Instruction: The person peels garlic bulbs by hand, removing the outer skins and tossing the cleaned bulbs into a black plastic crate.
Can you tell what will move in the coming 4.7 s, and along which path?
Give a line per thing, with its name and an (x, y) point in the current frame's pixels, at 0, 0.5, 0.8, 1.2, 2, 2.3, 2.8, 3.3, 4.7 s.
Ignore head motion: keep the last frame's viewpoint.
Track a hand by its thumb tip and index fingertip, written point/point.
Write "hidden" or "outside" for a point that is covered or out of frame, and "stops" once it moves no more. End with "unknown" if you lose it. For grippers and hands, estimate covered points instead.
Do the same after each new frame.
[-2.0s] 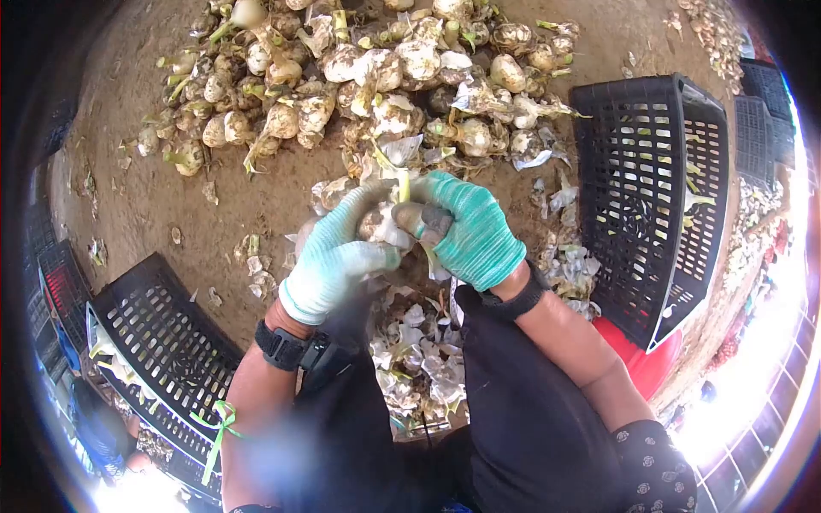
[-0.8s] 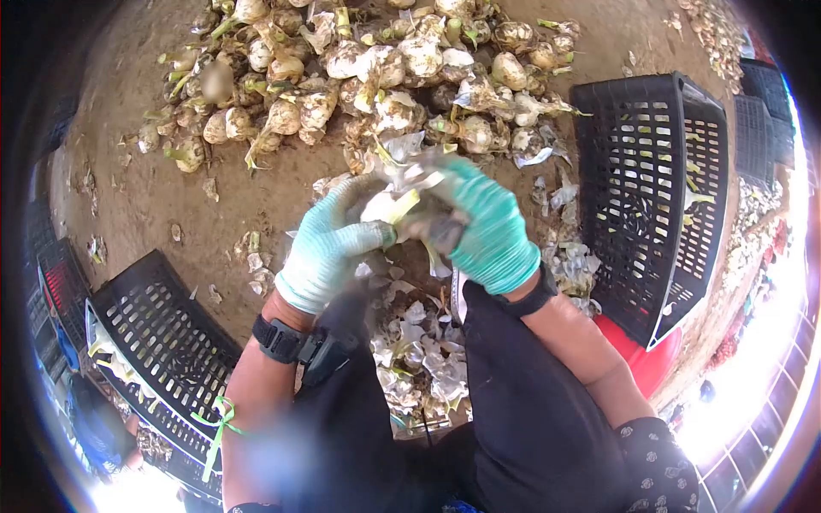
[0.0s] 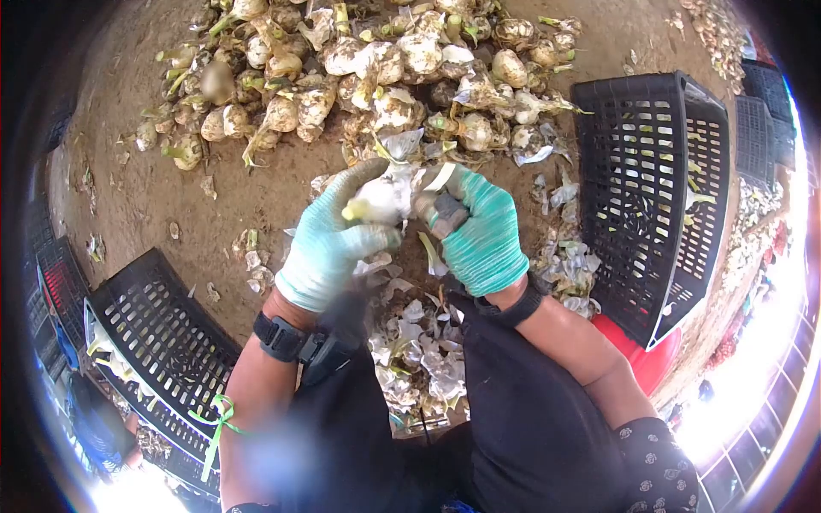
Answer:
garlic bulb: (382, 201) (379, 218) (388, 220) (384, 213) (375, 202) (349, 197) (376, 216) (389, 215) (388, 212)
left hand: (388, 232)/(385, 174) (401, 243)/(383, 200) (407, 251)/(403, 204) (398, 248)/(390, 177) (352, 197)/(369, 170) (320, 182)/(365, 177) (354, 195)/(381, 185) (379, 185)/(393, 163) (373, 216)/(380, 175)
right hand: (431, 209)/(430, 189) (409, 233)/(398, 198) (426, 216)/(416, 196) (466, 165)/(460, 156) (394, 249)/(386, 222) (423, 220)/(422, 190) (411, 211)/(407, 185) (408, 196)/(402, 173) (424, 209)/(412, 179)

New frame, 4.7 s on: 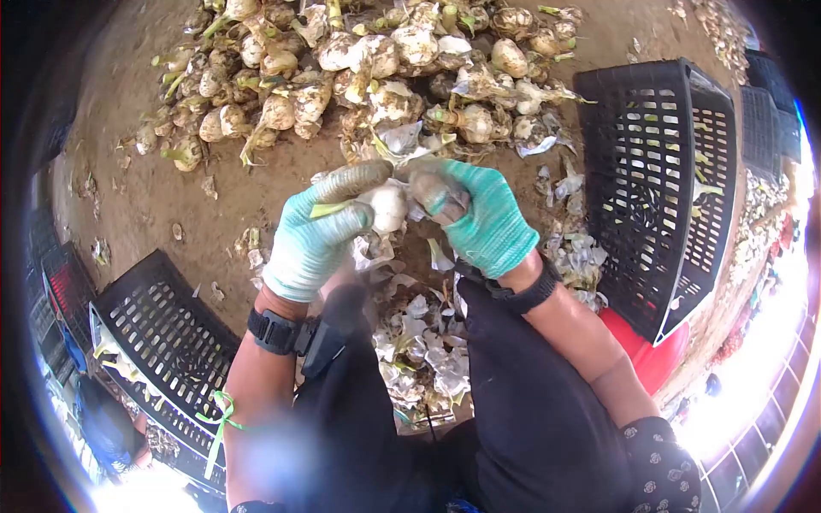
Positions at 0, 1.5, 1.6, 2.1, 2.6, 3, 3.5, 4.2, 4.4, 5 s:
garlic bulb: (384, 208) (728, 181) hidden hidden hidden hidden hidden hidden hidden hidden
garlic bulb: hidden (343, 187) (344, 185) (413, 203) (389, 216) (394, 218) (390, 229) (383, 198) (364, 178) (403, 232)
left hand: (368, 213)/(376, 170) (347, 204)/(336, 167) (348, 204)/(339, 171) (426, 231)/(405, 161) (403, 239)/(396, 176) (404, 237)/(402, 174) (382, 238)/(395, 178) (391, 227)/(358, 140) (341, 163)/(341, 129) (408, 261)/(404, 190)
right hand: (422, 204)/(408, 173) (662, 183)/(639, 127) (554, 169)/(540, 136) (430, 205)/(435, 182) (422, 203)/(417, 195) (419, 202)/(423, 196) (421, 208)/(418, 183) (440, 189)/(435, 170) (438, 202)/(433, 193) (475, 175)/(467, 147)

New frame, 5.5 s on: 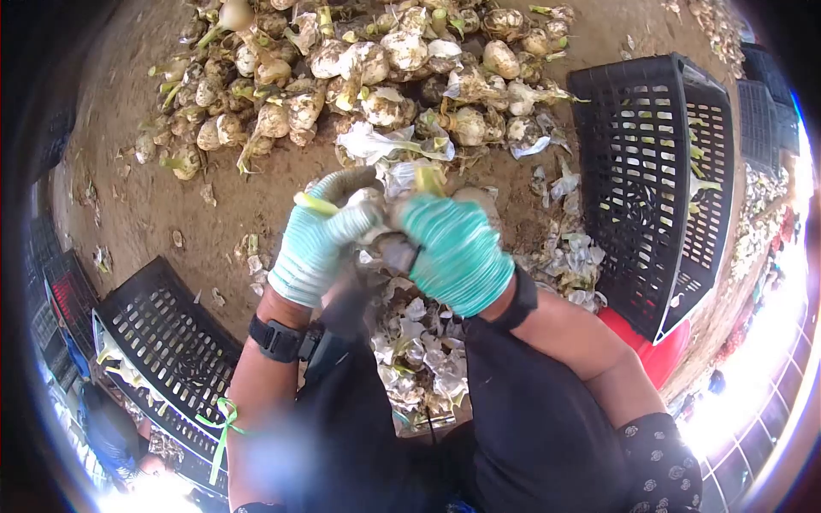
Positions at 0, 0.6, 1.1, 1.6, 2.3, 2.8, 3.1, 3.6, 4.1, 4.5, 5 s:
garlic bulb: (366, 214) (370, 226) (384, 219) (676, 168) hidden hidden hidden hidden hidden hidden hidden
garlic bulb: hidden hidden hidden hidden hidden (402, 221) (418, 220) (408, 217) (401, 199) (406, 191) (387, 167)
left hand: (371, 206)/(372, 175) (377, 226)/(367, 156) (374, 217)/(384, 166) (403, 172)/(371, 115) (401, 303)/(405, 287) (386, 242)/(391, 212) (435, 245)/(419, 188) (419, 243)/(408, 181) (391, 213)/(398, 166) (369, 157)/(433, 173) (355, 155)/(390, 152)
right hand: (398, 239)/(399, 224) (403, 227)/(397, 206) (439, 232)/(428, 168) (699, 220)/(651, 145) (436, 284)/(425, 273) (441, 225)/(428, 212) (426, 210)/(428, 190) (432, 201)/(437, 202) (437, 182)/(438, 164) (454, 179)/(445, 149) (465, 188)/(451, 165)

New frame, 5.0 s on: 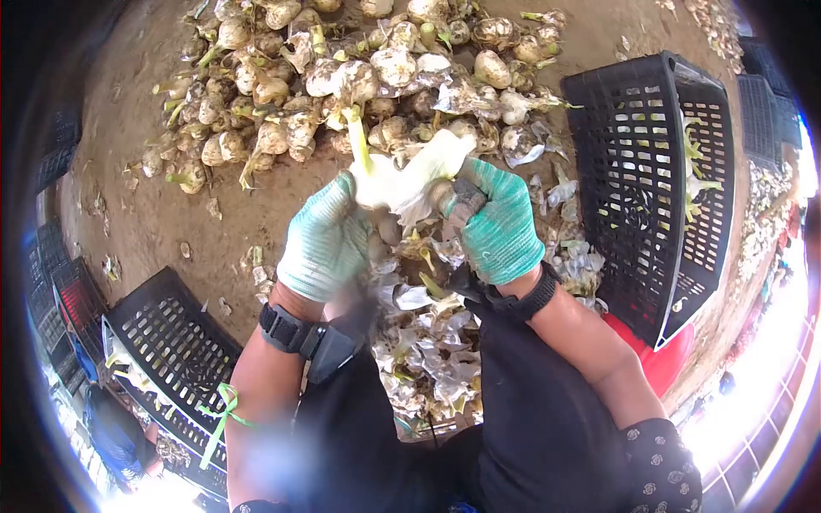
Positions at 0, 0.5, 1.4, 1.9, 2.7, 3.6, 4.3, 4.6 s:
garlic bulb: (375, 183) (371, 217) (353, 206) (327, 212) (737, 170) hidden hidden hidden
garlic bulb: (301, 130) (301, 130) (301, 130) (301, 130) hidden (391, 221) (375, 204) (369, 220)
left hand: (342, 174)/(378, 168) (367, 233)/(361, 177) (320, 208)/(329, 179) (279, 227)/(300, 189) (310, 142)/(292, 106) (405, 248)/(390, 182) (343, 174)/(370, 174) (367, 198)/(373, 172)
right hand: (451, 201)/(437, 179) (453, 195)/(442, 174) (442, 208)/(435, 186) (402, 249)/(395, 232) (676, 189)/(654, 131) (417, 206)/(418, 192) (453, 218)/(451, 194) (436, 214)/(424, 203)

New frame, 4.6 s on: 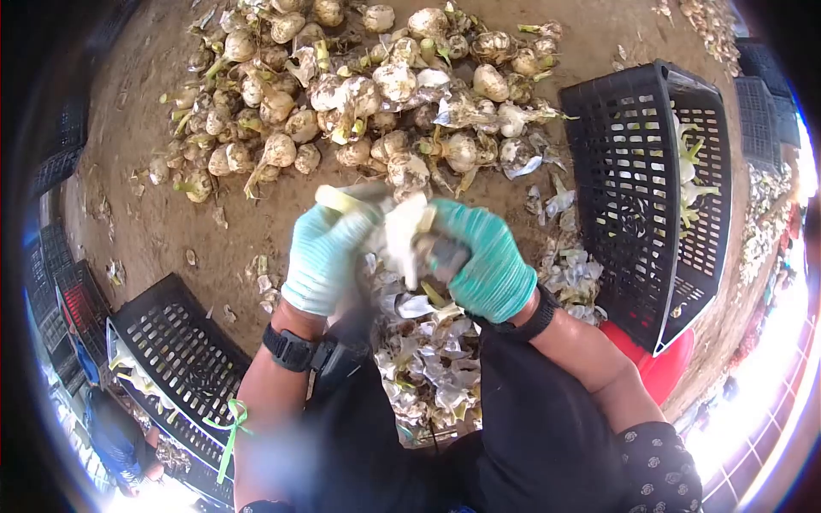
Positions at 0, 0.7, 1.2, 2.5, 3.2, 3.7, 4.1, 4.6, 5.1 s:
garlic bulb: (372, 231) (367, 247) (375, 254) (342, 217) (366, 235) (334, 241) (361, 190) (717, 196) hidden
left hand: (370, 211)/(375, 185) (351, 209)/(362, 188) (369, 216)/(368, 183) (301, 206)/(330, 175) (343, 235)/(354, 198) (290, 221)/(308, 203) (317, 161)/(356, 148) (404, 184)/(432, 153) (435, 219)/(420, 192)
right hand: (435, 226)/(424, 215) (418, 197)/(405, 208) (407, 235)/(403, 207) (426, 207)/(429, 196) (415, 219)/(402, 198) (399, 236)/(384, 190) (439, 245)/(444, 190) (638, 204)/(620, 178) (460, 210)/(469, 191)

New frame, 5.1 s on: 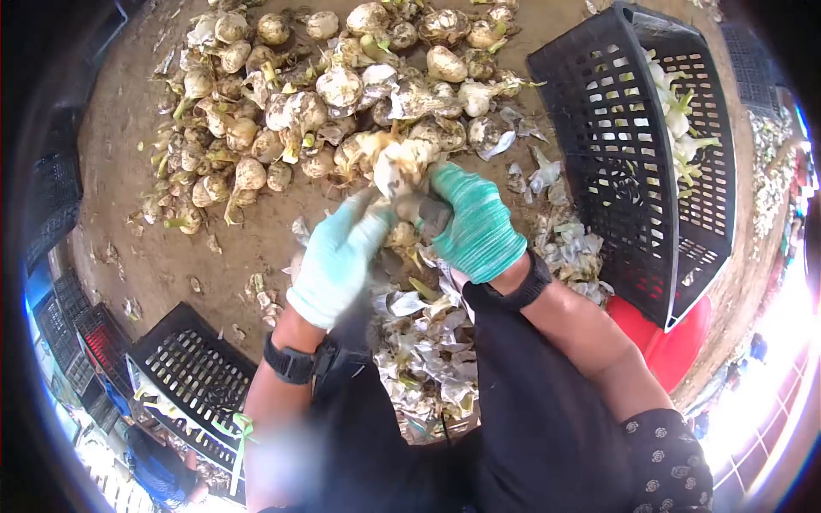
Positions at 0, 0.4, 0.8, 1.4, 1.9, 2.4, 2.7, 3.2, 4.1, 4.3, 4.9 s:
garlic bulb: (395, 233) (298, 234) (341, 244) (353, 245) (337, 231) (320, 230) (354, 303) (336, 255) (319, 250) (270, 256) (308, 279)
left hand: (386, 221)/(374, 194) (321, 251)/(289, 189) (365, 267)/(333, 193) (372, 273)/(355, 194) (368, 269)/(305, 177) (320, 240)/(317, 193) (355, 333)/(351, 226) (346, 295)/(339, 209) (291, 215)/(303, 207) (225, 221)/(265, 218) (270, 215)/(306, 231)
right hand: (412, 207)/(420, 185) (396, 256)/(386, 239) (358, 216)/(384, 215) (385, 226)/(381, 217) (385, 206)/(380, 199) (378, 232)/(358, 223) (432, 193)/(424, 183) (369, 254)/(362, 214) (335, 264)/(338, 252) (404, 238)/(396, 232) (341, 276)/(320, 247)

